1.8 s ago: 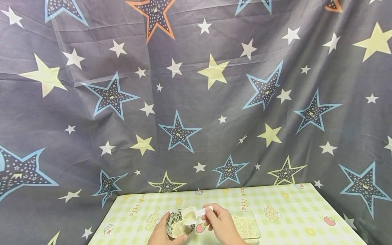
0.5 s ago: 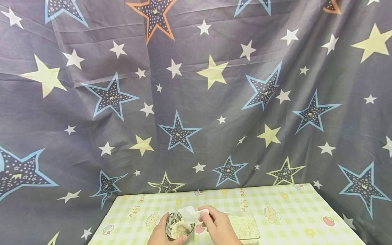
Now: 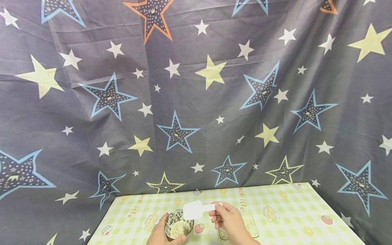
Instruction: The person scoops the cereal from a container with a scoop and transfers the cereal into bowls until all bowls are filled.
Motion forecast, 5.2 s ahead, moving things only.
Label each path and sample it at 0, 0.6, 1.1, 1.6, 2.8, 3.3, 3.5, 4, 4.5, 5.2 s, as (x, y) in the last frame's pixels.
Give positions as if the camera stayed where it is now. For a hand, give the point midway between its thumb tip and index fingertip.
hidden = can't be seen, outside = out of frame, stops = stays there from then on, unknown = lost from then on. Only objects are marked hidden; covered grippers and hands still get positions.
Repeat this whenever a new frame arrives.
white plastic scoop: (198, 210) (242, 204) (251, 214) (250, 221) (247, 226) (245, 226) (245, 226) (249, 219) (251, 214) (242, 210)
left hand: (172, 222) (189, 219) (212, 222) (218, 221) (218, 222) (218, 222) (218, 222) (218, 222) (218, 221) (180, 217)
right hand: (208, 202) (251, 199) (259, 207) (256, 212) (253, 220) (250, 221) (251, 221) (261, 218) (263, 214) (255, 208)

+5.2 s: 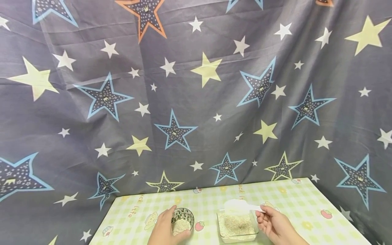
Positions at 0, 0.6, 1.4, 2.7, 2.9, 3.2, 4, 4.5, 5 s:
white plastic scoop: (241, 207) (220, 206) (198, 209) (190, 210) (190, 210) (189, 210) (182, 219) (187, 214) (203, 208)
left hand: (179, 216) (173, 219) stops
right hand: (254, 205) (233, 202) (210, 203) (196, 202) (195, 202) (192, 203) (183, 223) (188, 213) (212, 199)

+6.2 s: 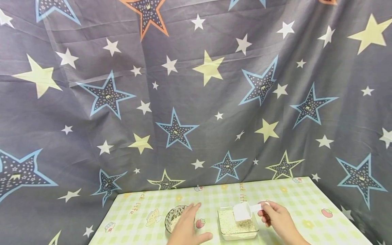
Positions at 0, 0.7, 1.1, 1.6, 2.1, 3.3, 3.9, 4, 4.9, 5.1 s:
white plastic scoop: (247, 210) (244, 213) (243, 213) (242, 214) (241, 216) (242, 218) (242, 218) (242, 218) (244, 216) (245, 214)
left hand: (201, 216) (217, 216) stops
right hand: (254, 202) (250, 203) (249, 204) (249, 207) (248, 209) (248, 211) (248, 212) (247, 213) (253, 211) (255, 211)

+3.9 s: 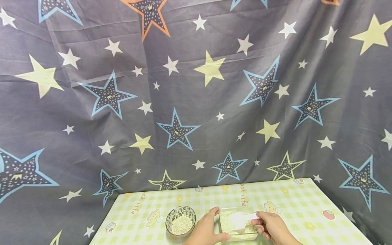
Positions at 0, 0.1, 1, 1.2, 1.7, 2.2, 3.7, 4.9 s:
white plastic scoop: (243, 219) (243, 219) (245, 217) (246, 215) (246, 211) (246, 209) (204, 207) (190, 213)
right hand: (249, 213) (248, 213) (254, 212) (257, 212) (257, 211) (257, 210) (214, 203) (195, 207)

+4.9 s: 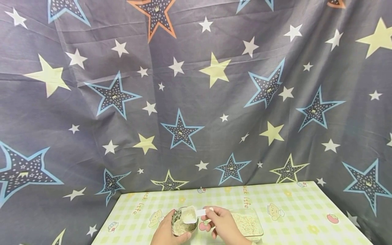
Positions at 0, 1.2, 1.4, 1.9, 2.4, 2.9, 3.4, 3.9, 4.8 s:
white plastic scoop: (194, 214) (187, 219) (186, 220) (189, 215) (225, 202) (257, 201) (256, 209) (251, 213) (255, 221)
left hand: (177, 219) (177, 219) (177, 219) (177, 218) (179, 219) (205, 219) (223, 220) stops
right hand: (199, 208) (188, 230) (188, 230) (192, 218) (231, 195) (260, 192) (251, 204) (247, 207) (260, 213)

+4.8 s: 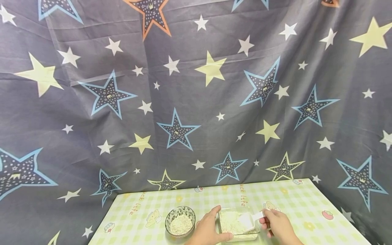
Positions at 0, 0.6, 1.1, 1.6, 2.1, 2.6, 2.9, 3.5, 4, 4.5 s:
white plastic scoop: (251, 219) (251, 218) (250, 213) (250, 213) (250, 212) (250, 209) (247, 206) (236, 203) (214, 203) (198, 205)
left hand: (221, 217) (221, 217) (220, 217) (221, 218) (201, 216) (177, 218) (176, 218) stops
right hand: (256, 211) (260, 211) (260, 213) (260, 214) (261, 210) (261, 205) (259, 202) (246, 198) (225, 196) (209, 200)

